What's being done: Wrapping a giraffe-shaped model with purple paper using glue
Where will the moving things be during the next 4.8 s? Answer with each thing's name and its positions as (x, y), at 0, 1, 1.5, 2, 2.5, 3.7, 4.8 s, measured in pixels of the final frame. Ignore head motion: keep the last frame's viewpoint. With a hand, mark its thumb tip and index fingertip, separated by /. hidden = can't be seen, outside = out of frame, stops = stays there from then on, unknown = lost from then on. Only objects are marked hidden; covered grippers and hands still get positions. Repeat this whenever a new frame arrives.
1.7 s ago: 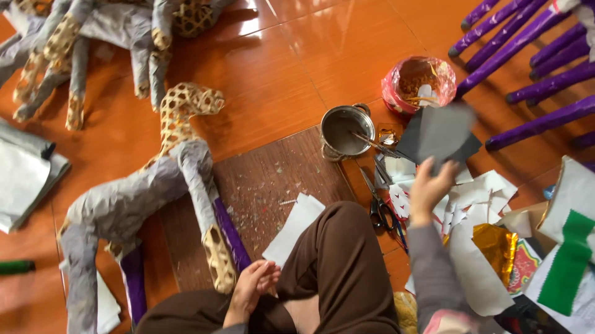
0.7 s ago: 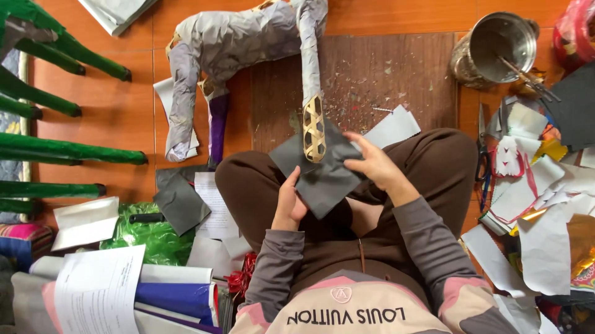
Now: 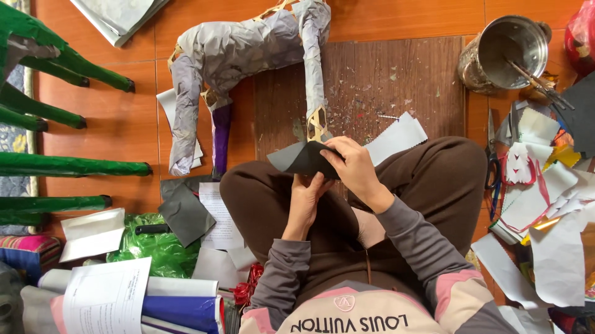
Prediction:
paper-covered woven giraffe model: (256, 46) (253, 44) (255, 44) (245, 47) (247, 43) (235, 44) (249, 54)
small black paper sheet: (305, 160) (329, 158) (325, 156) (324, 158) (324, 159) (312, 162) (316, 164)
purple paper strip with white back: (502, 269) (502, 269) (502, 269) (502, 269) (502, 269) (524, 298) (497, 119)
left hand: (324, 170)/(307, 158) (329, 136)/(319, 126) (331, 138)/(321, 132) (333, 142)/(324, 133) (333, 137)/(329, 135) (318, 129)/(325, 145) (324, 140)/(328, 131)
right hand: (323, 150)/(325, 149) (351, 116)/(340, 120) (323, 154)/(335, 153) (326, 144)/(332, 137) (326, 148)/(334, 134) (484, 257)/(502, 240) (510, 49)/(516, 39)

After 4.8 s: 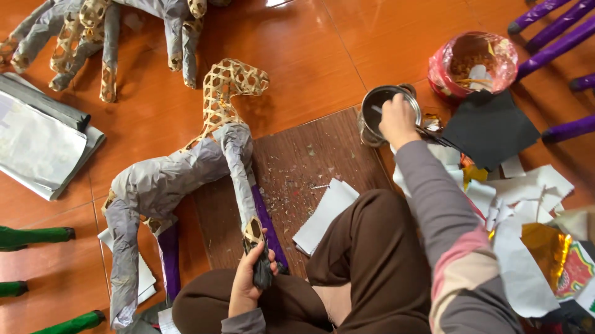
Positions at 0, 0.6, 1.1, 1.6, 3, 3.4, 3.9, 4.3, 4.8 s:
paper-covered woven giraffe model: (184, 172) (174, 177) (163, 189) (156, 194) (176, 183) (178, 179) (168, 183) (165, 197) (165, 200)
small black paper sheet: (261, 269) (263, 267) (260, 269) hidden (270, 272) (271, 273) (273, 274) (274, 274) (277, 279)
purple paper strip with white back: (402, 176) (388, 167) (304, 243) (292, 252) (310, 230) (314, 230) (313, 232) (316, 237) (225, 256)
left hand: (262, 243)/(266, 230) (261, 240)/(267, 233) (248, 238)/(271, 239) (212, 251)/(243, 238) (251, 254)/(245, 248) (277, 250)/(251, 232) (275, 255)/(250, 235) (254, 260)/(260, 244) (199, 252)/(162, 249)
right hand: (388, 118)/(389, 110) (370, 127)/(371, 132) (256, 262)/(240, 252) (251, 276)/(232, 273) (285, 244)/(291, 243) (285, 243)/(291, 245) (241, 246)/(262, 225) (246, 244)/(250, 246) (243, 244)/(251, 230)

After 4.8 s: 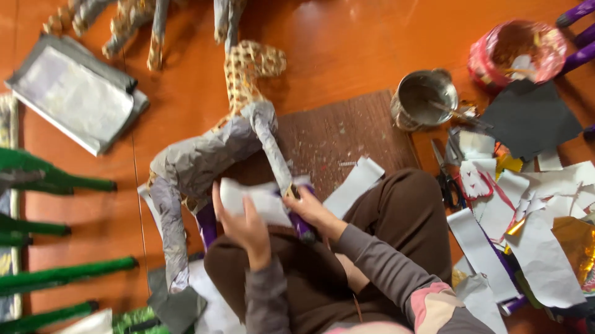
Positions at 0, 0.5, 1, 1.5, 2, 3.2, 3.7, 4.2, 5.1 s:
small black paper sheet: (308, 236) (307, 237) (307, 238) (303, 238) (295, 243) (302, 243) (304, 244) (296, 244) (303, 243)
purple paper strip with white back: (265, 204) (321, 183) (300, 186) (298, 197) (252, 183) (301, 191) (265, 196) (301, 161) (275, 197)
left hand: (243, 196)/(212, 187) (302, 202)/(263, 188) (303, 206)/(288, 202) (302, 213)/(269, 195) (244, 163)/(234, 169) (301, 204)/(279, 191) (237, 184)/(204, 181) (278, 178)/(243, 169) (278, 187)/(254, 175)
right hand: (279, 199)/(286, 190) (308, 197)/(313, 212) (314, 194)/(309, 210) (270, 201)/(278, 197) (271, 213)/(284, 170) (270, 188)/(277, 182) (270, 180)/(272, 180) (294, 178)/(299, 192) (263, 173)/(264, 170)

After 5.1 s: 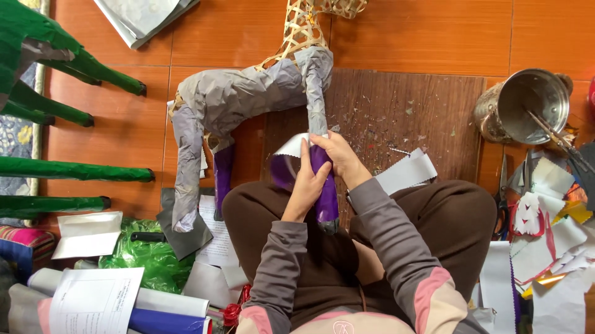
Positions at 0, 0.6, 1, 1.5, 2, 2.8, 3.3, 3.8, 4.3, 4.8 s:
purple paper strip with white back: (314, 167) (321, 185) (326, 147) (319, 180) (320, 177) (319, 178) (328, 173) (331, 173) (327, 170) (324, 169)
thin glue brush: (556, 137) (556, 137) (556, 137) (556, 137) (556, 137) (556, 137) (556, 137) (554, 128) (505, 124) (482, 121)
left hand: (326, 161)/(301, 137) (339, 109)/(315, 65) (331, 135)/(319, 132) (326, 146)/(308, 127) (312, 128)/(286, 119) (306, 126)/(307, 114) (313, 122)/(311, 111) (315, 124)/(314, 109) (311, 122)/(307, 107) (307, 120)/(304, 106)
right hand: (308, 135)/(309, 131) (322, 141)/(321, 131) (328, 127)/(331, 133) (326, 126)/(323, 124) (310, 114)/(306, 123) (305, 112)/(305, 116) (408, 107)/(409, 97) (554, 141)/(555, 136) (508, 153)/(505, 149) (469, 140)/(461, 137)

